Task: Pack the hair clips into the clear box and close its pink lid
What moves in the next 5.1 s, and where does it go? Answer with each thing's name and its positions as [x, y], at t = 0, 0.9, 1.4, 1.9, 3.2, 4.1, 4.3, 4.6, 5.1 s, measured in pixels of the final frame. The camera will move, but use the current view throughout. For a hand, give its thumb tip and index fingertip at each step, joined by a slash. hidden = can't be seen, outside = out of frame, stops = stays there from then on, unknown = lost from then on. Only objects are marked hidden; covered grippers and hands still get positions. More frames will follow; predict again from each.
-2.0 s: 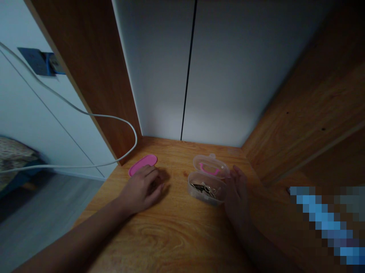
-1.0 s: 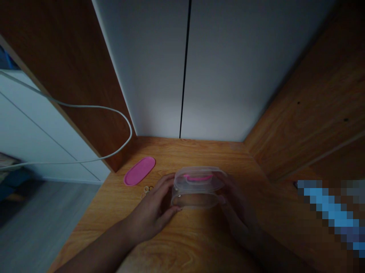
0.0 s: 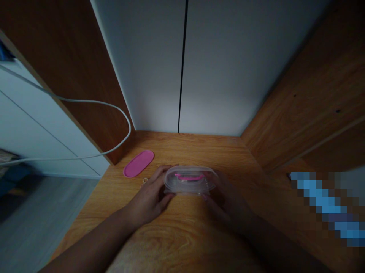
clear plastic box with pink-handled lid: [191, 182] [191, 186] [192, 188] [195, 189] [187, 173] [187, 172] stops
left hand: [172, 192]/[181, 173] [172, 192]/[182, 178] [172, 193]/[182, 178] [175, 196]/[184, 179] [176, 188]/[174, 169] [171, 186]/[171, 165] [171, 186]/[171, 164] [167, 184]/[167, 167] [180, 222]/[184, 214]
right hand: [206, 195]/[202, 174] [209, 201]/[204, 182] [210, 201]/[205, 185] [212, 200]/[207, 183] [206, 190]/[201, 174] [207, 187]/[200, 174] [208, 187]/[202, 172] [201, 207]/[200, 205] [198, 219]/[199, 217]

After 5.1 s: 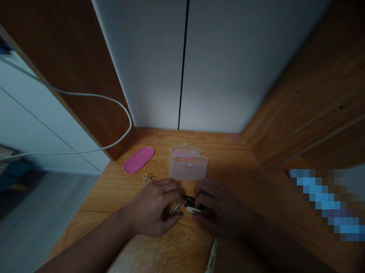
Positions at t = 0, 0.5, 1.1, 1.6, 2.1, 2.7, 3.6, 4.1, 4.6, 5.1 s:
black snap hair clip: [194, 209] [194, 209] [194, 209] [194, 209] [191, 208] [193, 195] [181, 184] [182, 184] [172, 182] [167, 188]
black snap hair clip: [192, 201] [192, 201] [192, 201] [192, 201] [193, 207] [196, 195] [208, 189] [210, 184] [208, 189] hidden
white alligator hair clip: [194, 210] [198, 189] [196, 192] [199, 195] stops
left hand: [180, 216]/[184, 209] [172, 208]/[182, 207] [165, 211]/[175, 206] [187, 213]/[191, 195] [189, 211]/[188, 205] [184, 196]/[184, 199] [184, 192]/[177, 170] [182, 191]/[180, 172] [176, 186]/[177, 185] [175, 189]/[185, 182]
right hand: [198, 213]/[199, 211] [200, 192]/[196, 189] [202, 188]/[197, 186] [211, 179]/[206, 175] [210, 183]/[204, 179] [206, 191]/[199, 187] [209, 186]/[210, 177] [212, 186]/[202, 183] [206, 192]/[201, 182] [208, 191]/[201, 187]

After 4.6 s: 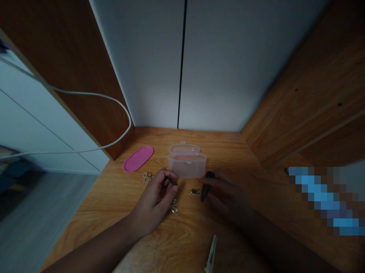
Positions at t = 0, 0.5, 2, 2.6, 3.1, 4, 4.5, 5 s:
black snap hair clip: [172, 180] [166, 186] [187, 184] [190, 180] [192, 186] [174, 164] [181, 174] [179, 173]
black snap hair clip: [206, 187] hidden [205, 192] [200, 189] [193, 184] [176, 162] [182, 173] [180, 174]
left hand: [175, 185]/[176, 183] [174, 187]/[185, 180] [181, 192]/[180, 192] [183, 195]/[188, 191] [187, 200]/[190, 197] [167, 174]/[169, 169] [169, 177]/[173, 174] [173, 179]/[177, 173]
right hand: [205, 190]/[200, 180] [207, 189]/[200, 184] [204, 196]/[200, 192] [205, 180]/[205, 175] [202, 188]/[200, 186] [203, 180]/[201, 164] [203, 181]/[199, 178] [203, 180]/[200, 175]

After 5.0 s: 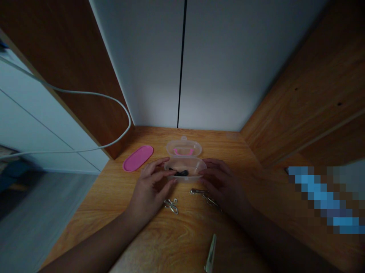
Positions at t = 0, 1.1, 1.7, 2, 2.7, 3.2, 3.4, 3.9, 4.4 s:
white alligator hair clip: [211, 253] [211, 253] [190, 216] [179, 197] [182, 190] [183, 189] [183, 188] [187, 188] [179, 184]
white alligator hair clip: [198, 192] [198, 192] [198, 192] [195, 194] [205, 185] [201, 187] [201, 184] [207, 184] [208, 181]
left hand: [173, 179]/[176, 172] outside/[217, 260] [199, 228]/[191, 221] [183, 199]/[180, 198] [186, 193]/[184, 193] [187, 194]/[182, 189] [186, 194]/[183, 188] [187, 197]/[186, 191] [186, 192]/[177, 187]
right hand: [203, 179]/[200, 174] [208, 180]/[216, 195] [196, 196]/[194, 191] [197, 198]/[193, 196] [207, 181]/[199, 180] [203, 181]/[200, 180] [203, 181]/[199, 178] [199, 193]/[199, 180] [205, 185]/[192, 181]

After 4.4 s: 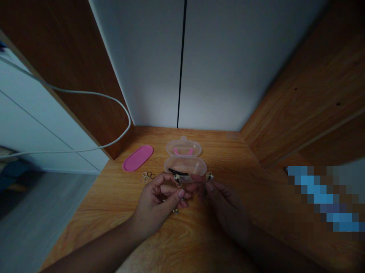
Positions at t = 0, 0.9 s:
white alligator hair clip: [208, 181] [190, 182]
right hand: [205, 185]/[192, 180] [203, 194]/[196, 178]

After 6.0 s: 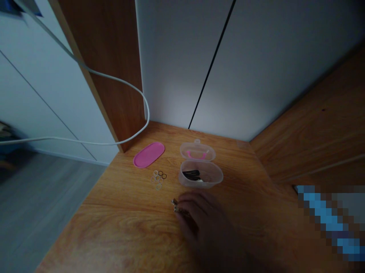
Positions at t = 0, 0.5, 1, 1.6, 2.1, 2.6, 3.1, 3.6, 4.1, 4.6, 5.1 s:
silver bow hair clip: hidden hidden hidden hidden [189, 202] [193, 213] [200, 215] [202, 197] [197, 181] [207, 192] [199, 187]
silver bow hair clip: [180, 208] [181, 219] [198, 212] [201, 208] [204, 206] [208, 203] [212, 199] [217, 196] [220, 190] [221, 193] [225, 189]
right hand: [181, 214]/[176, 212] [182, 221]/[172, 217] [204, 217]/[200, 210] [207, 215]/[207, 205] [195, 217]/[199, 194] [211, 217]/[208, 202] [200, 240]/[194, 210] [216, 203]/[208, 207] [217, 203]/[209, 206] [219, 206]/[208, 207] [221, 200]/[207, 195]

